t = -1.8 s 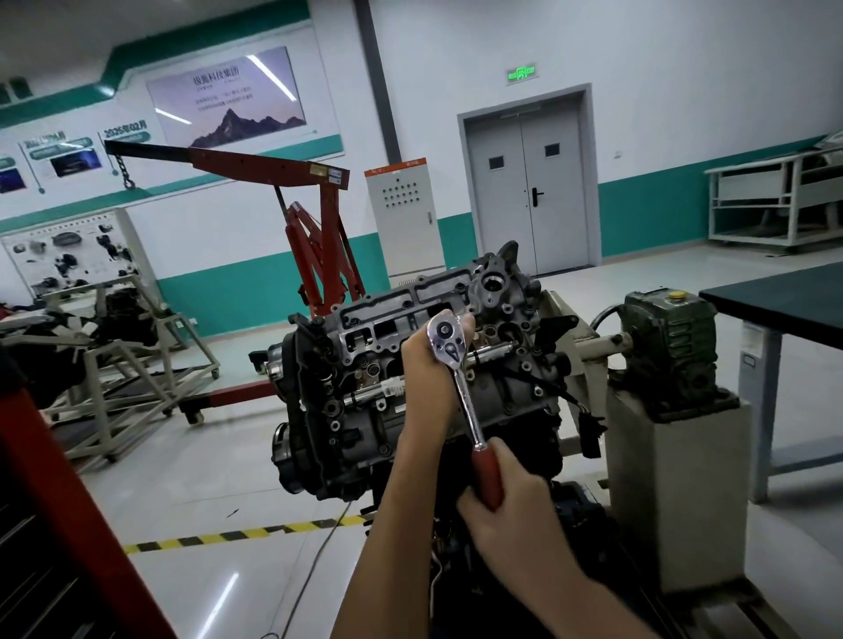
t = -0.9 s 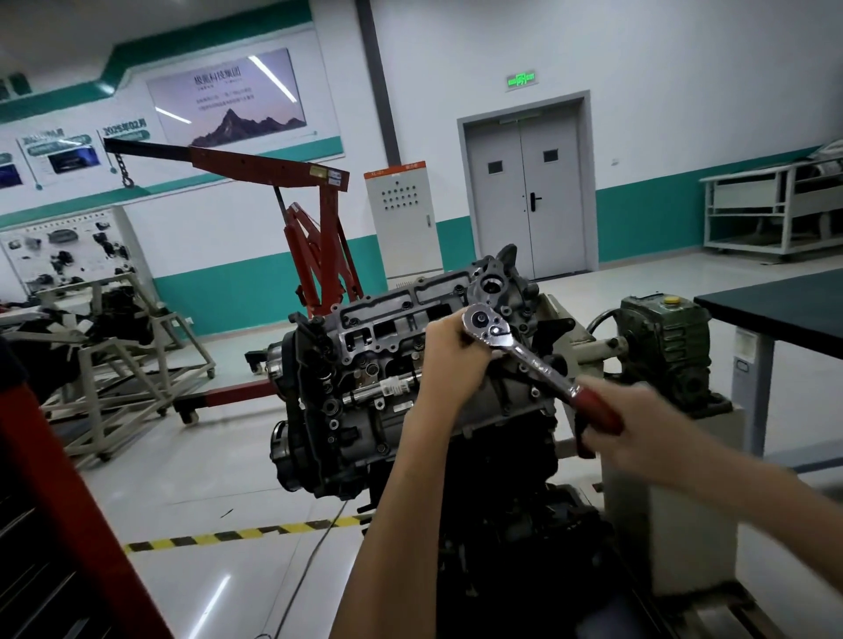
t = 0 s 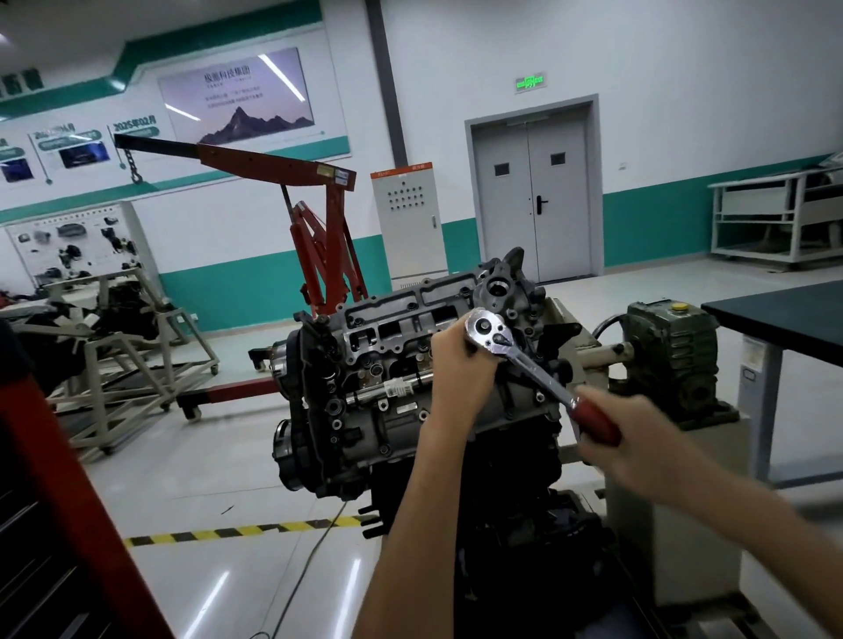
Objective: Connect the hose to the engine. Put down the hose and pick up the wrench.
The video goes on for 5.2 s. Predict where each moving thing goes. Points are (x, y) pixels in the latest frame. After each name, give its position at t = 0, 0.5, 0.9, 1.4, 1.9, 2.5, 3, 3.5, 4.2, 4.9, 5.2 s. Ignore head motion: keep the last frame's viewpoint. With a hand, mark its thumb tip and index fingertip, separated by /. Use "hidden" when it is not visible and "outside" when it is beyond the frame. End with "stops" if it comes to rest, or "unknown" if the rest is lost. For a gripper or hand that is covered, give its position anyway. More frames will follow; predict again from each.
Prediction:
red-handled ratchet wrench with extension bar: (540, 377) (553, 365) (504, 398) (509, 371) (713, 318) outside outside outside outside outside outside
left hand: (495, 331)/(494, 349) (498, 331)/(495, 351) (498, 323)/(507, 333) (465, 334)/(474, 334) (596, 287)/(595, 273) outside outside outside outside outside outside
right hand: (575, 450)/(570, 433) (597, 435)/(575, 418) (471, 493)/(494, 489) (500, 415)/(530, 458) (688, 384)/(694, 427) outside outside outside outside outside outside

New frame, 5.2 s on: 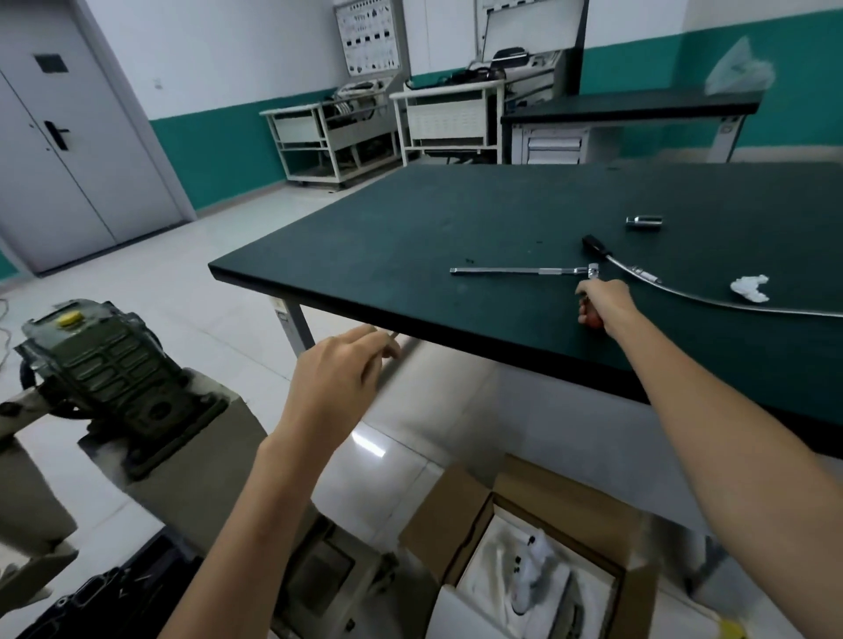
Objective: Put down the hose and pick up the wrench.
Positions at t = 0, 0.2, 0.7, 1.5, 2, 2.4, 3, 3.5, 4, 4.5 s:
flexible metal hose tool with black handle: (727, 306) (727, 306) (727, 306) (769, 134) outside hidden hidden outside outside outside
left hand: (368, 347)/(393, 354) (376, 340)/(400, 347) (431, 343)/(453, 348) (361, 325)/(380, 327) unknown
right hand: (578, 295)/(581, 297) (575, 309)/(577, 292) (616, 287)/(625, 266) (725, 158)/(725, 172) (13, 97)/(121, 217) unknown

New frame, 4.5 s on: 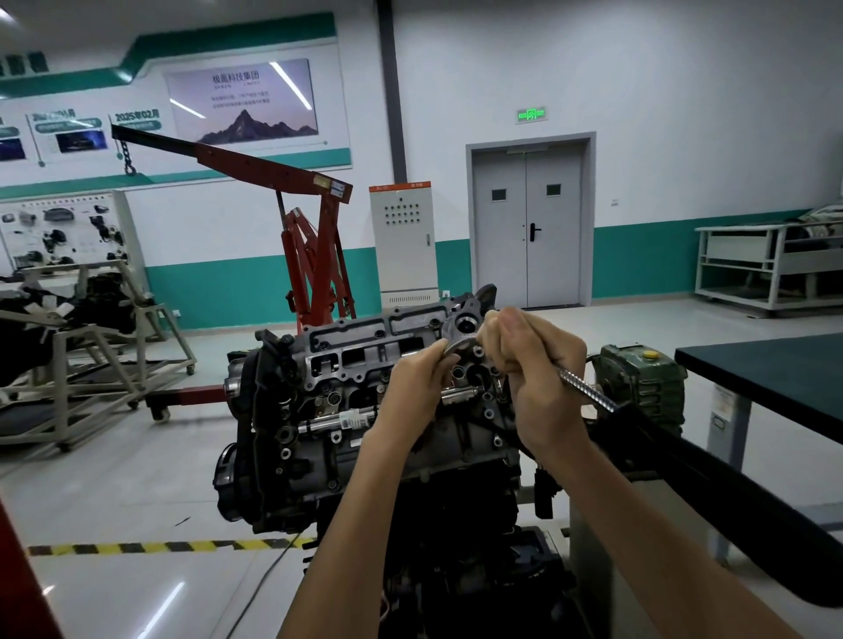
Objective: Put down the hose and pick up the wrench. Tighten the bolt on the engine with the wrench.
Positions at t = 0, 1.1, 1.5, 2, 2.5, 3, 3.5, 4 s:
flexible metal hose tool with black handle: (520, 349) (681, 242) outside hidden hidden hidden hidden hidden
spark plug: hidden (445, 370) (584, 350) outside outside outside hidden hidden
left hand: (453, 350)/(446, 368) (447, 380)/(450, 360) (594, 347)/(607, 362) outside outside outside unknown
right hand: (502, 304)/(514, 356) (606, 197)/(627, 268) outside unknown

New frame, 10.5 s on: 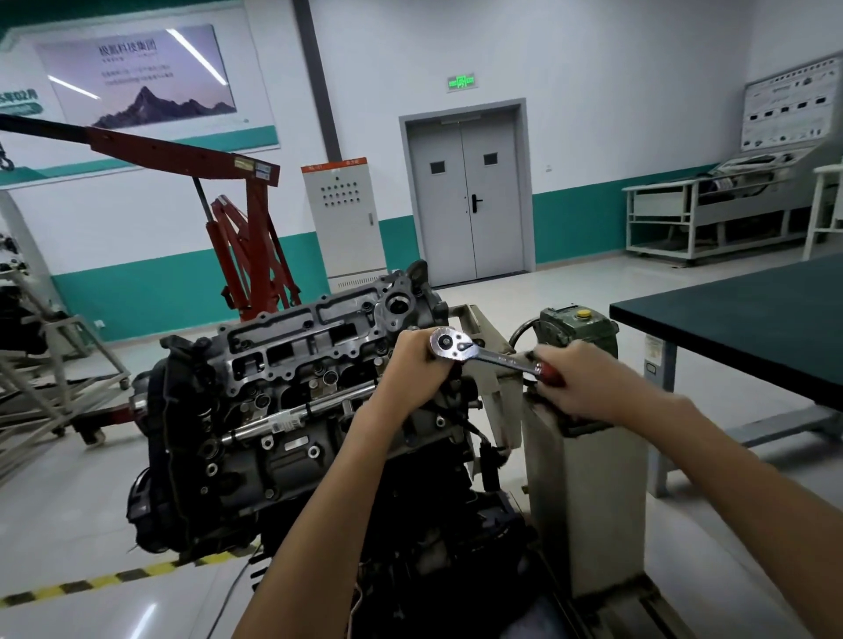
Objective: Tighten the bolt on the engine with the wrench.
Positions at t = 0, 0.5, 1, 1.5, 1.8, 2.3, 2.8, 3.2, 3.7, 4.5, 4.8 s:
red-handled ratchet wrench with extension bar: (503, 360) (462, 406) (455, 410) (496, 385) (446, 410) (487, 395) (499, 369) (449, 409) (487, 396) (470, 404) (474, 401)
left hand: (452, 349)/(458, 365) (451, 349)/(449, 359) (452, 349)/(452, 360) (450, 354)/(461, 362) (452, 350)/(453, 361) (462, 332)/(454, 361) (455, 348)/(451, 367) (461, 328)/(449, 353) (459, 335)/(447, 368) (462, 325)/(447, 356) (464, 332)/(441, 363)
right hand: (532, 387)/(541, 383) (449, 468)/(457, 477) (428, 471)/(438, 481) (514, 429)/(523, 424) (414, 478)/(426, 488) (498, 447)/(506, 449) (528, 407)/(538, 416) (415, 483)/(432, 495) (500, 451)/(508, 454) (462, 481)/(473, 483) (479, 471)/(487, 471)

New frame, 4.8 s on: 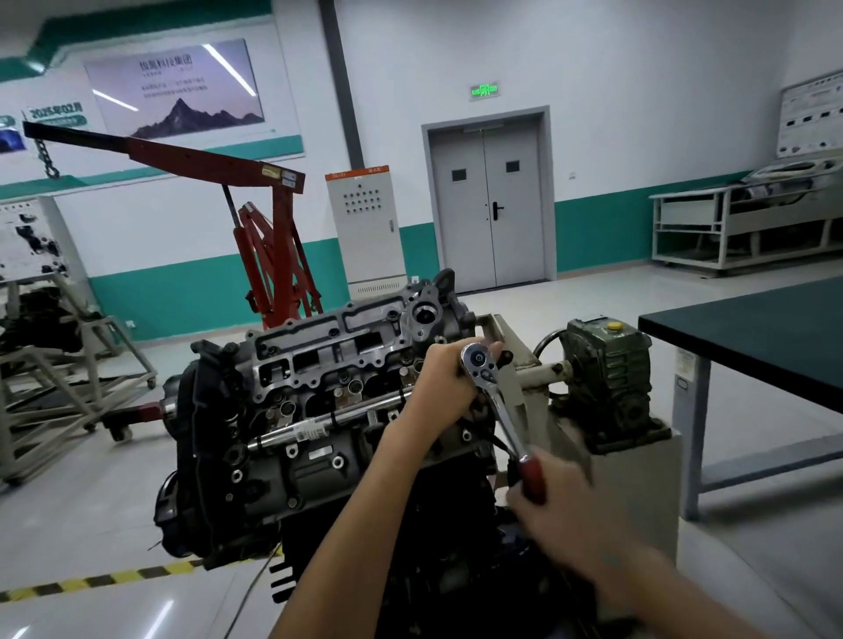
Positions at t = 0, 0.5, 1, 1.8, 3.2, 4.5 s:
red-handled ratchet wrench with extension bar: (504, 416) (470, 428) (522, 407) (498, 425) (498, 423) (517, 411)
right hand: (509, 490)/(518, 491) (435, 497)/(444, 500) (539, 462)/(546, 451) (489, 496)/(495, 492) (488, 496)/(490, 470) (532, 471)/(538, 464)

